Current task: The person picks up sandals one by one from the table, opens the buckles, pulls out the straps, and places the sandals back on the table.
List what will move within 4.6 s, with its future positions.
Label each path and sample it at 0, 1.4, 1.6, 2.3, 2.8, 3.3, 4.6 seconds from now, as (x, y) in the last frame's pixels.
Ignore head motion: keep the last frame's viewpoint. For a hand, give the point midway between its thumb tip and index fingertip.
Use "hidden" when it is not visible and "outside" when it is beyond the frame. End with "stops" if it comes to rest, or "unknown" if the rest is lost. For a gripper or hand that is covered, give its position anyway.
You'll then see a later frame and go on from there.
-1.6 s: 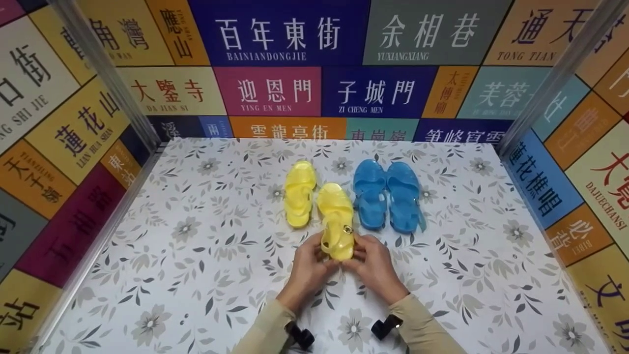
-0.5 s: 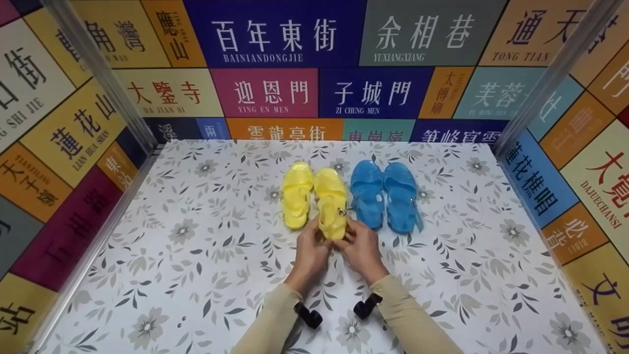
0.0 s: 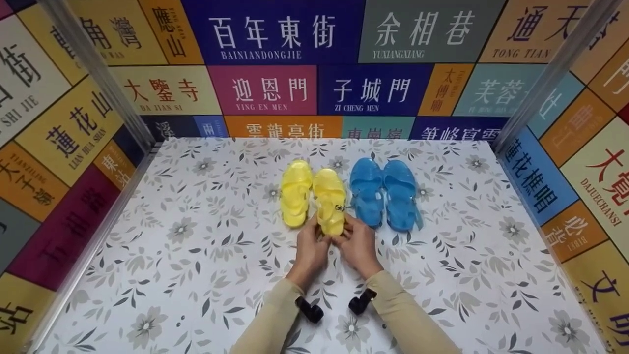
left hand: (330, 218) (330, 210) (332, 218) (351, 232) (367, 223) stops
right hand: (344, 220) (343, 211) (343, 215) (363, 227) (387, 220) (381, 218) (379, 221)

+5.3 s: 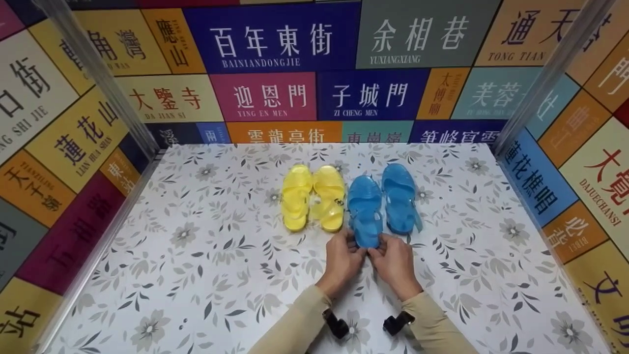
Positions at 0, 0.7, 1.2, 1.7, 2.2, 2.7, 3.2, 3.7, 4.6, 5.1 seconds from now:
blue plastic sandal: (366, 210) (365, 223) stops
left hand: (368, 238) (367, 251) (356, 248) (356, 230) stops
right hand: (379, 243) (377, 254) (391, 245) (352, 222) (358, 227) stops

